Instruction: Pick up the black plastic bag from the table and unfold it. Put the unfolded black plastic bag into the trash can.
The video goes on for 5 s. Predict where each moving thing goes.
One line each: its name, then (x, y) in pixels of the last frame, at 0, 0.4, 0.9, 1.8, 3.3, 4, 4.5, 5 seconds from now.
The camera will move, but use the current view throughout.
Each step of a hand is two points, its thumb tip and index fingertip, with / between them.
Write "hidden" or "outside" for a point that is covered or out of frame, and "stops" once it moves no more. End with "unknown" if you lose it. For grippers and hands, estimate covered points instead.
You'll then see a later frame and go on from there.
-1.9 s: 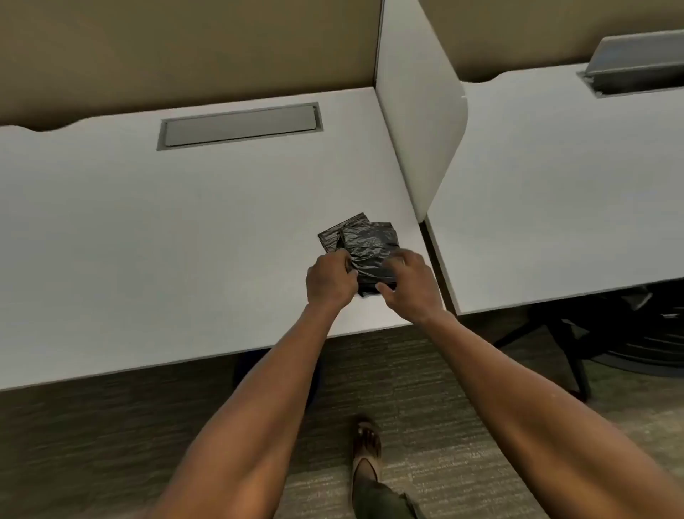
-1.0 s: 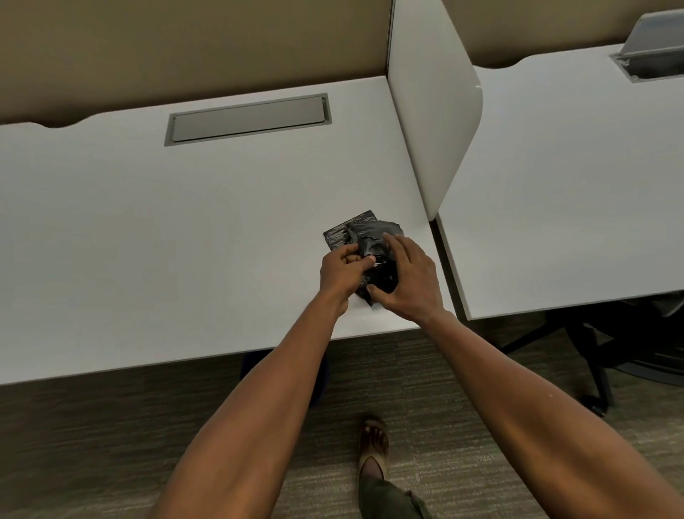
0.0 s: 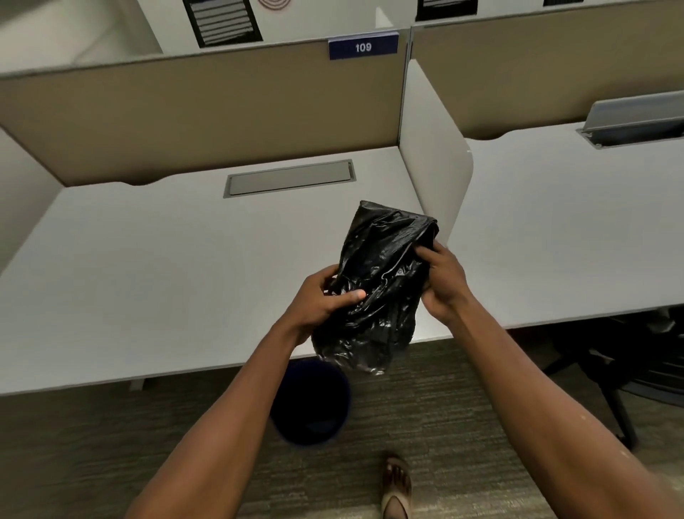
black plastic bag: (376, 287) (303, 326) (264, 417) (261, 466) (263, 499) (222, 497) outside (291, 480)
left hand: (365, 294)/(359, 269) (279, 319)/(295, 318) (212, 412)/(229, 416) (179, 448)/(188, 423) (155, 495)/(169, 478) outside/(163, 515) (175, 496)/(183, 492) (205, 442)/(205, 434)
right hand: (408, 251)/(399, 238) (367, 299)/(352, 296) (275, 429)/(277, 412) (302, 419)/(291, 414) (311, 421)/(333, 408) (299, 481)/(299, 437) (357, 448)/(345, 463) (357, 392)/(341, 389)

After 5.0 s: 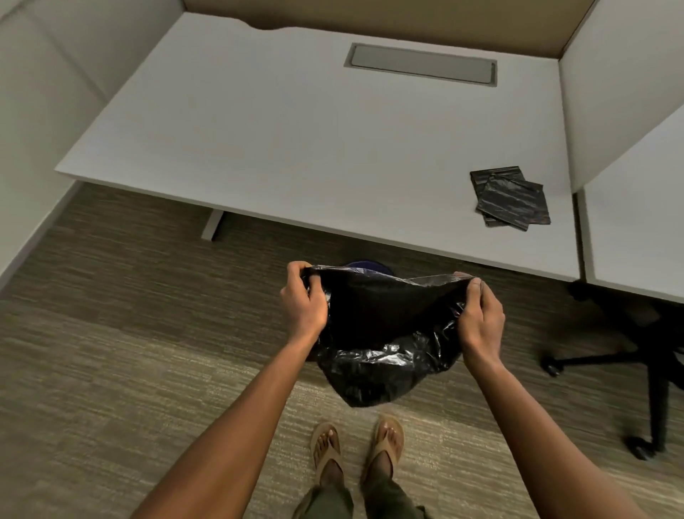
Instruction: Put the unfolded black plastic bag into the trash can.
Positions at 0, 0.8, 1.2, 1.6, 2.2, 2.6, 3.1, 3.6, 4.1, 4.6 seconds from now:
black plastic bag: (385, 332) (373, 303) (369, 312) (368, 301) (365, 295) stops
left hand: (311, 275)/(312, 269) (323, 276)/(324, 276) (324, 282)/(328, 289) (332, 277)/(338, 279) (328, 272)/(333, 268) (328, 274)/(335, 262) (329, 272)/(336, 263) (327, 272)/(334, 273) (319, 286)/(324, 285) (323, 280)/(309, 276)
right hand: (478, 279)/(455, 273) (424, 287)/(413, 303) (415, 279)/(406, 282) (412, 271)/(411, 276) (396, 281)/(389, 282) (397, 274)/(395, 265) (389, 272)/(390, 274) (402, 268)/(404, 265) (404, 289)/(398, 282) (415, 289)/(423, 291)

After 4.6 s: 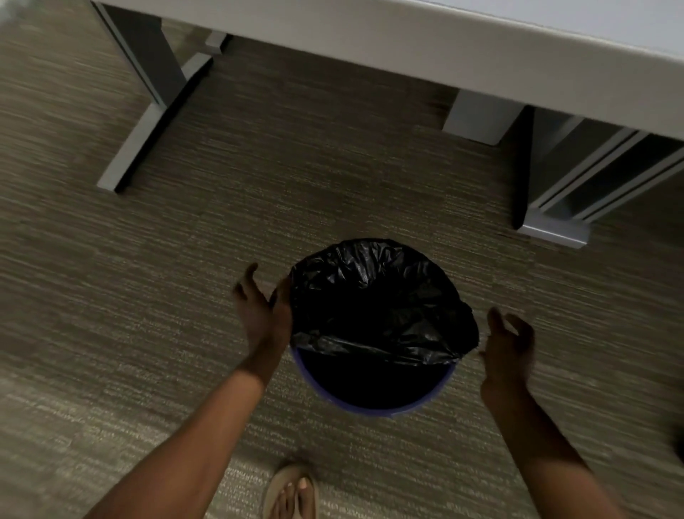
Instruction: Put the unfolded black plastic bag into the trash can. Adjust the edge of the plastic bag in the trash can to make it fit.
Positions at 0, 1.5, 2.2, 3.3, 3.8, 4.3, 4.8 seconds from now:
black plastic bag: (379, 304) (375, 324) (375, 321) (375, 320) (372, 322) (378, 324) (378, 325)
left hand: (288, 277)/(260, 265) (343, 386)/(335, 376) (345, 375)/(334, 366) (323, 286)/(295, 267) (290, 270)/(289, 272) (304, 299)/(303, 289) (275, 326)/(268, 323)
right hand: (491, 312)/(503, 315) (435, 375)/(428, 372) (448, 347)/(442, 348) (419, 268)/(425, 256) (444, 266)/(461, 258) (471, 320)/(475, 303) (483, 334)/(480, 326)

